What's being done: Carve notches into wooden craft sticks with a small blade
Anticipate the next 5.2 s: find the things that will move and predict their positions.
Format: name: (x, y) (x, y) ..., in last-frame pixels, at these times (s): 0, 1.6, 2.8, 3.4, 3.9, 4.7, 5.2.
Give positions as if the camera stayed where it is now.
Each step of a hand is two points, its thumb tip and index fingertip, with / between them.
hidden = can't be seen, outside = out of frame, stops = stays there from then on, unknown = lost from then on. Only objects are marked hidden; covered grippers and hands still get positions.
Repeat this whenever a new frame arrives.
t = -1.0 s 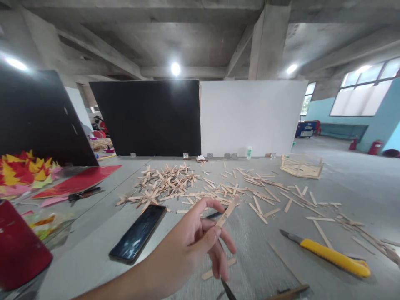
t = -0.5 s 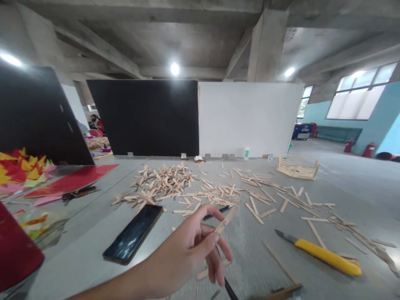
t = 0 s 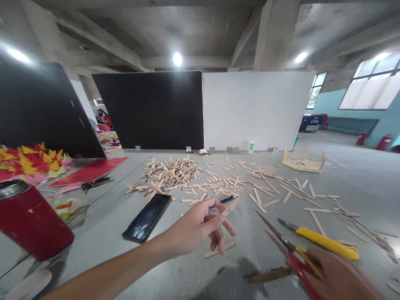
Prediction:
notched wooden craft stick: (230, 208) (228, 264) (230, 271) (232, 267) (242, 268) (245, 240) (239, 261)
red and yellow scissors: (291, 248) (272, 220) stops
small brown craft knife: (269, 275) (269, 275) (269, 275) (252, 259) (257, 266) (258, 254) (249, 256)
left hand: (229, 214)/(224, 218) (229, 259)/(222, 261) (227, 260)/(222, 273) (232, 256)/(227, 268) (234, 262)/(224, 279) (247, 257)/(248, 248) (231, 262)/(227, 281)
right hand: (293, 254)/(304, 274) (277, 273)/(260, 263) unknown

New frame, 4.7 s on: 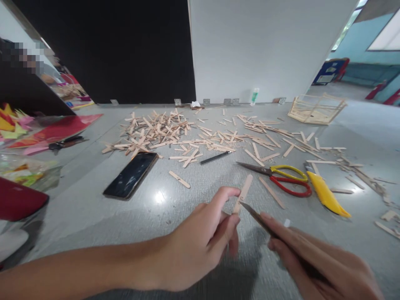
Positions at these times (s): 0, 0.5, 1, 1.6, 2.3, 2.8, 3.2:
notched wooden craft stick: (242, 197) (233, 213) (232, 217) (234, 218) (244, 212) (226, 199) (236, 201)
small brown craft knife: (267, 227) (250, 222) (247, 223) (246, 223) (272, 218) (258, 214) (256, 226)
left hand: (243, 215)/(244, 204) (224, 215)/(218, 231) (223, 213)/(218, 233) (224, 218)/(217, 233) (253, 222)/(240, 230) (237, 205)/(236, 218) (234, 211)/(236, 226)
right hand: (282, 243)/(266, 216) (281, 246)/(254, 226) (289, 249)/(255, 228) (288, 245)/(254, 224) (250, 226)/(258, 241) (255, 217)/(249, 207) (254, 231)/(242, 210)

